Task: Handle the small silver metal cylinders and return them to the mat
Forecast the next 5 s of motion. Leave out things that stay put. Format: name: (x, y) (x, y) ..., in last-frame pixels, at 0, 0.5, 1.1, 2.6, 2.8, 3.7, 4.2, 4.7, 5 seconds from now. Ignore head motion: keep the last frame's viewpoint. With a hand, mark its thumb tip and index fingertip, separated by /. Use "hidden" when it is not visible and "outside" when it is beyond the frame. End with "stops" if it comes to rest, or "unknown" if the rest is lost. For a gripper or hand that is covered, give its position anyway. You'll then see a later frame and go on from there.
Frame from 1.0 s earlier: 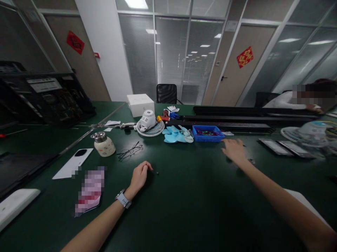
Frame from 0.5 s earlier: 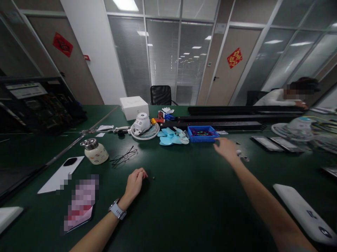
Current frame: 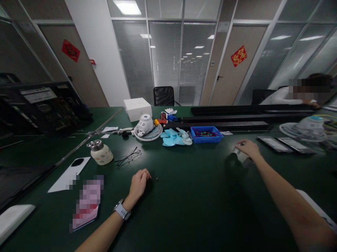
silver metal cylinder: (247, 162) (247, 162) (247, 162) (247, 162) (249, 168) (178, 177) (180, 174) (184, 170) (189, 164)
left hand: (146, 173)/(148, 180) (147, 173)/(149, 180) (146, 173)/(149, 181) (150, 174)/(151, 182) (152, 174)/(152, 182) (175, 169)/(177, 166) (167, 169)/(168, 166) (157, 166)/(159, 163) (155, 164)/(157, 163)

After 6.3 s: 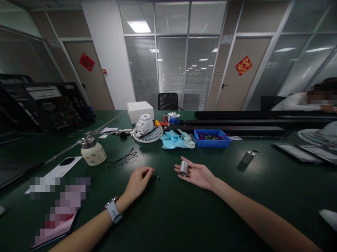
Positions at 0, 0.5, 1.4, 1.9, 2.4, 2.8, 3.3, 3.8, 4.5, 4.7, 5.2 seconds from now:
silver metal cylinder: (248, 157) (248, 157) (248, 157) (248, 157) (248, 157) (248, 157) (248, 157) (223, 166) (175, 182) stops
silver metal cylinder: (184, 168) (185, 170) (263, 170) stops
tiny dark metal piece: (158, 178) (158, 178) (158, 178) (158, 178) (237, 158) (265, 161) hidden hidden hidden hidden hidden
left hand: (153, 169)/(155, 171) (153, 169)/(155, 172) (152, 168)/(154, 171) (145, 171)/(147, 180) (146, 171)/(150, 178) (147, 171)/(150, 179) (147, 172)/(150, 180) (147, 172)/(150, 180) (176, 179)/(180, 177) (176, 177)/(178, 177) (164, 178)/(165, 178)
right hand: (189, 164)/(182, 158) (180, 177)/(181, 164) (256, 169)/(263, 166) (163, 184)/(164, 173) (236, 161)/(234, 159) (268, 165)/(267, 164) (261, 161)/(270, 155) unknown

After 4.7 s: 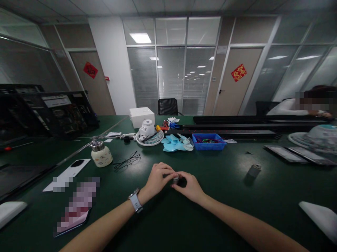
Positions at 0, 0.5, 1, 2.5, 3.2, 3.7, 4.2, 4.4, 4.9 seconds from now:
silver metal cylinder: (176, 179) (175, 179) (179, 175) (184, 177) (185, 176) (186, 176) (224, 161) (246, 161) (251, 163)
left hand: (176, 175)/(177, 176) (166, 177)/(166, 177) (145, 164)/(146, 173) (156, 169)/(153, 180) stops
right hand: (173, 186)/(173, 177) (173, 186)/(174, 177) (178, 180)/(176, 172) (181, 185)/(179, 170) (186, 186)/(180, 163) (185, 185)/(181, 172) (225, 167)/(222, 162) (248, 166)/(243, 161) (167, 181)/(167, 171)

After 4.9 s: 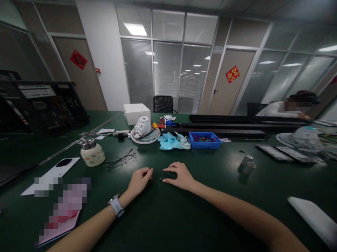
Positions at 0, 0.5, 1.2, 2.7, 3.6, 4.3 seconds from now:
silver metal cylinder: (249, 168) (249, 168) (249, 168) (170, 184) (170, 185) hidden
tiny dark metal piece: (161, 179) (152, 178) (247, 154) hidden hidden hidden
left hand: (153, 169)/(150, 180) (153, 168)/(150, 179) (154, 169)/(150, 179) (171, 182)/(173, 180) (158, 179)/(154, 177) (160, 179)/(156, 175)
right hand: (165, 180)/(164, 170) (153, 182)/(153, 175) (249, 155)/(250, 155) (167, 194)/(168, 177) (168, 194)/(168, 181) unknown

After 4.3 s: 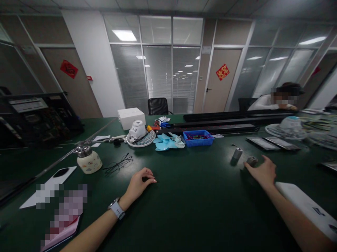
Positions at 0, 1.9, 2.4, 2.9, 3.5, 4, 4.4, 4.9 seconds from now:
silver metal cylinder: (237, 154) (237, 154) (237, 154) (224, 154) (169, 175) (170, 177) (170, 175) (189, 167)
left hand: (156, 179)/(152, 176) (147, 167)/(149, 174) (147, 167)/(149, 174) (146, 168)/(149, 176) (168, 177)/(170, 174) (171, 173)/(173, 169) (156, 173)/(150, 171) (154, 176)/(151, 170)

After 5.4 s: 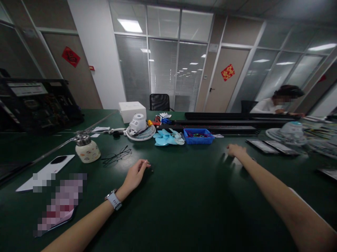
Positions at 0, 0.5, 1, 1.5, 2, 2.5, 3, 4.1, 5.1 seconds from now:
silver metal cylinder: (252, 161) (252, 161) (252, 161) (252, 161) (249, 161) (172, 170) (166, 170) (247, 162) hidden
tiny dark metal piece: (152, 171) (152, 171) (227, 140) (235, 147) hidden hidden hidden (153, 172) (236, 149)
left hand: (147, 163)/(149, 164) (140, 160)/(143, 163) (143, 160)/(145, 164) (144, 161)/(146, 166) (146, 163)/(146, 167) (162, 174)/(165, 167) (163, 164)/(163, 165) (141, 161)/(145, 162) (142, 164)/(146, 168)
right hand: (228, 152)/(226, 148) (150, 174)/(150, 171) (228, 140)/(228, 140) (236, 147)/(236, 148) (244, 162)/(252, 155) (167, 178)/(170, 159) (161, 179)/(164, 163) (239, 157)/(248, 149) (237, 151)/(237, 151)

